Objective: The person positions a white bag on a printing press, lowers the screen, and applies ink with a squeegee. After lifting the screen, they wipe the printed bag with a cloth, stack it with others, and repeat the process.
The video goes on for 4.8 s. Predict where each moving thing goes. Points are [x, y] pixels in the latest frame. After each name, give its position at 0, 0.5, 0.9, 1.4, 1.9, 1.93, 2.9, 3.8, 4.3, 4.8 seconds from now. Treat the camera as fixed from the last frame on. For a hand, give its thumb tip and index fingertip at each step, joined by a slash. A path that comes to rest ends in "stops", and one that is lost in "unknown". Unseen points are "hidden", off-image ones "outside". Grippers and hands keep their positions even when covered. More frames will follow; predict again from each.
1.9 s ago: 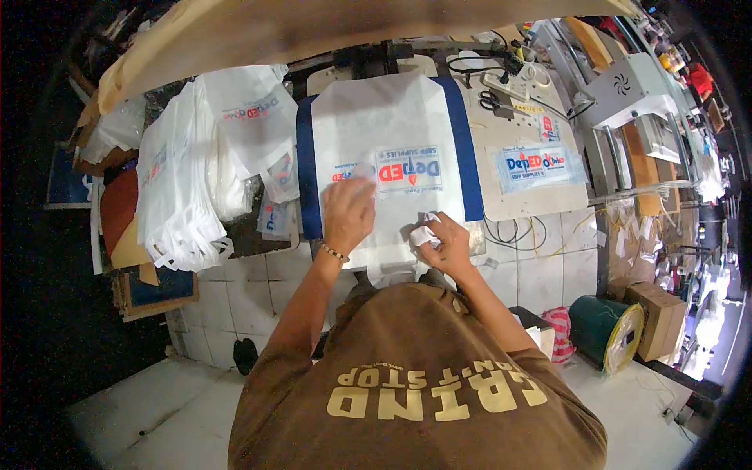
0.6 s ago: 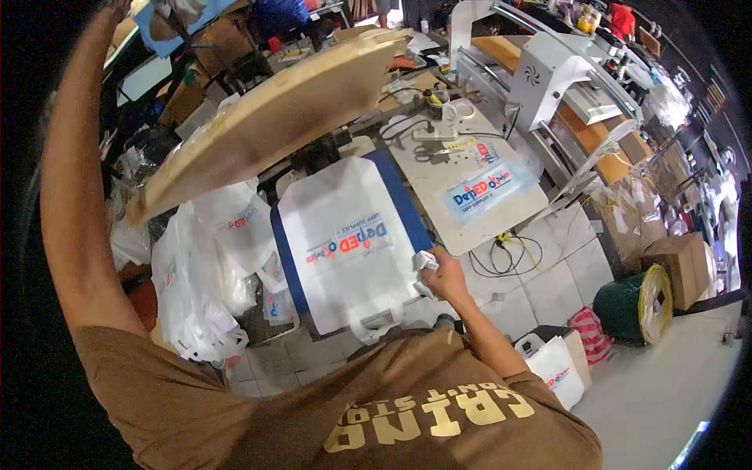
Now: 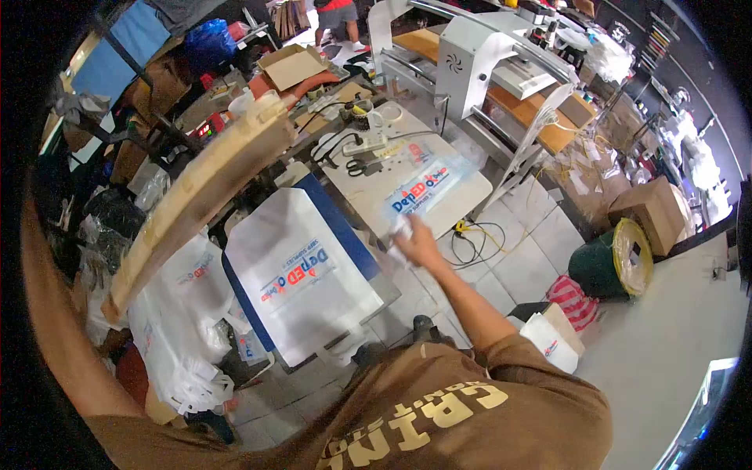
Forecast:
crumpled white cloth: [401, 233] [416, 200] stops
heat press upper platen with wrapped lever handle: [206, 200] [240, 243] [236, 312] [260, 305] [189, 330] [188, 333] [248, 302] [255, 295] stops
right hand: [392, 233]/[404, 212] [402, 174]/[415, 148] [214, 411]/[103, 321] [122, 373]/[83, 312] [186, 419]/[143, 347] [188, 428]/[146, 350] [265, 413]/[250, 385] [278, 440]/[255, 402] [258, 443]/[243, 405] [272, 435]/[239, 404]

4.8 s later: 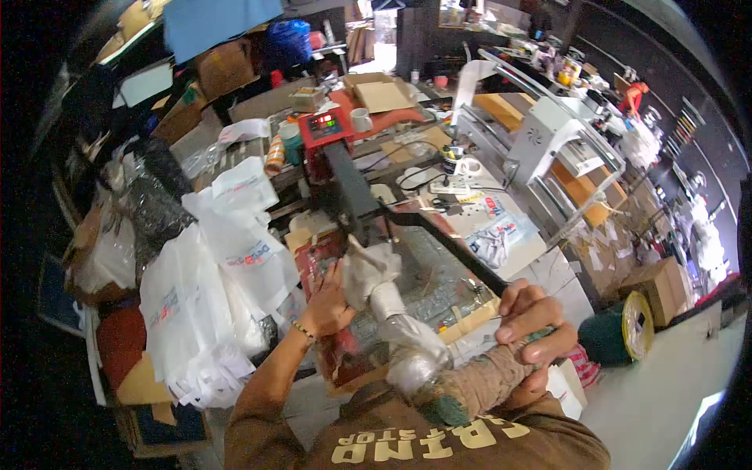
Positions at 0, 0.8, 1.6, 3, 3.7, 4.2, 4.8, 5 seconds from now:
heat press upper platen with wrapped lever handle: [390, 288] [454, 287] [426, 264] [554, 190] [554, 190] [554, 190] [527, 182] [465, 180]
left hand: [360, 306]/[345, 261] [358, 286]/[340, 235] unknown
right hand: [525, 392]/[529, 355] [518, 369]/[524, 330] [580, 215]/[595, 156] [514, 388]/[511, 393] [513, 378]/[512, 382] [512, 384]/[508, 391] [519, 383]/[516, 388] [513, 379]/[510, 382]

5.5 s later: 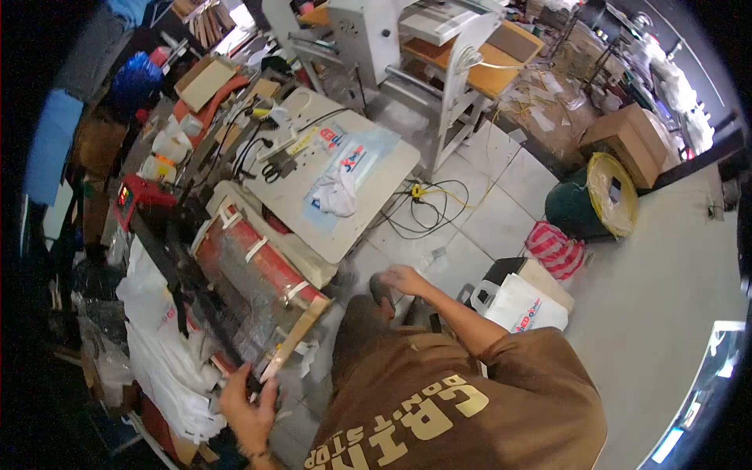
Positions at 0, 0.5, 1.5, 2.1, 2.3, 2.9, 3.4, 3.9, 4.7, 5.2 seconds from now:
left hand: [267, 385]/[246, 367] [284, 359]/[266, 347] [326, 305]/[319, 299] [334, 298]/[328, 292] [339, 297]/[331, 290] [345, 310]/[337, 297] [348, 318]/[338, 306] [351, 322]/[339, 306] [355, 321]/[344, 306] [349, 318]/[338, 302]
right hand: [381, 278]/[382, 275] [309, 289]/[312, 286] [366, 227]/[367, 199] [441, 311]/[443, 303] [452, 327]/[455, 323] [441, 348]/[444, 349] [438, 342]/[443, 342] [438, 336]/[443, 338] stops

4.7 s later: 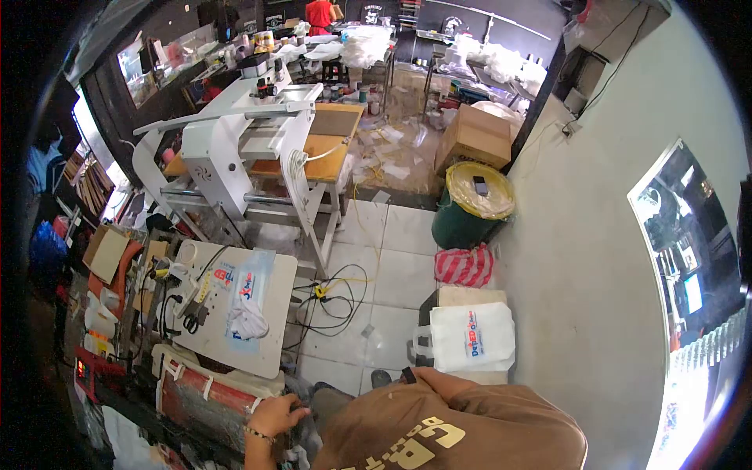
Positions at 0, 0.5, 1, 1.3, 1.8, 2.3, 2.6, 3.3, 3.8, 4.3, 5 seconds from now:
left hand: [310, 408]/[297, 403] [304, 409]/[291, 402] [199, 419]/[185, 403] [187, 448]/[165, 440] [191, 445]/[169, 446] [188, 448]/[183, 448] stops
right hand: [400, 387]/[407, 386] [400, 387]/[408, 386] [279, 432]/[284, 419] outside outside outside outside outside outside stops

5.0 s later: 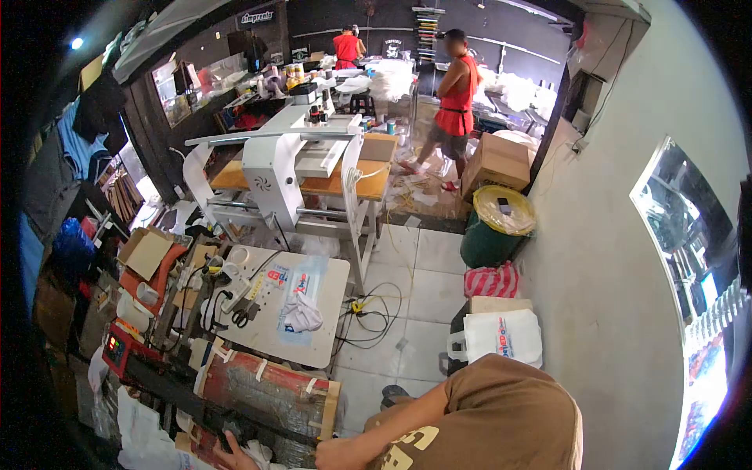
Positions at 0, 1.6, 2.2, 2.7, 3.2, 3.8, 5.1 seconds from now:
crumpled white cloth: [302, 314] [302, 314] [302, 314] [302, 314] [280, 326] [252, 437] [244, 410]
heat press upper platen with wrapped lever handle: [259, 417] hidden hidden [130, 397] stops

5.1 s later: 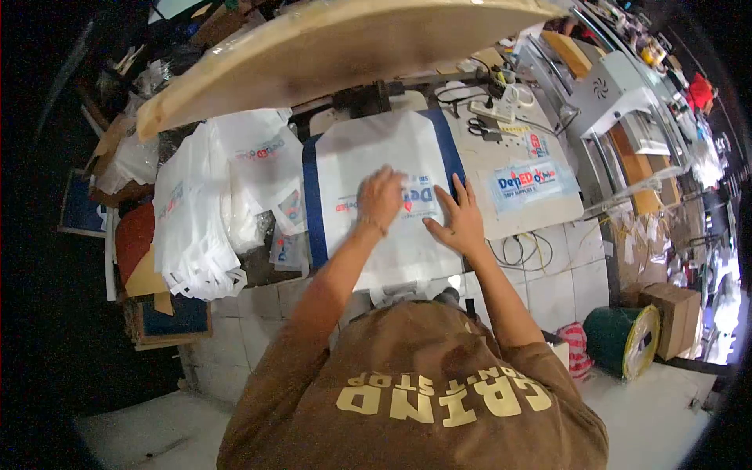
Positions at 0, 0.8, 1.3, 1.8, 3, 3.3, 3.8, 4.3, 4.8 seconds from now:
crumpled white cloth: [397, 179] [409, 182] [421, 184] [394, 187] [354, 211] [371, 209] [385, 206] [409, 187] [385, 187]
left hand: [401, 187]/[406, 181] [411, 185]/[409, 175] [417, 185]/[416, 174] [401, 186]/[400, 176] [364, 216]/[360, 206] [370, 213]/[371, 199] [376, 207]/[373, 195] [409, 189]/[409, 178] [386, 189]/[383, 179]

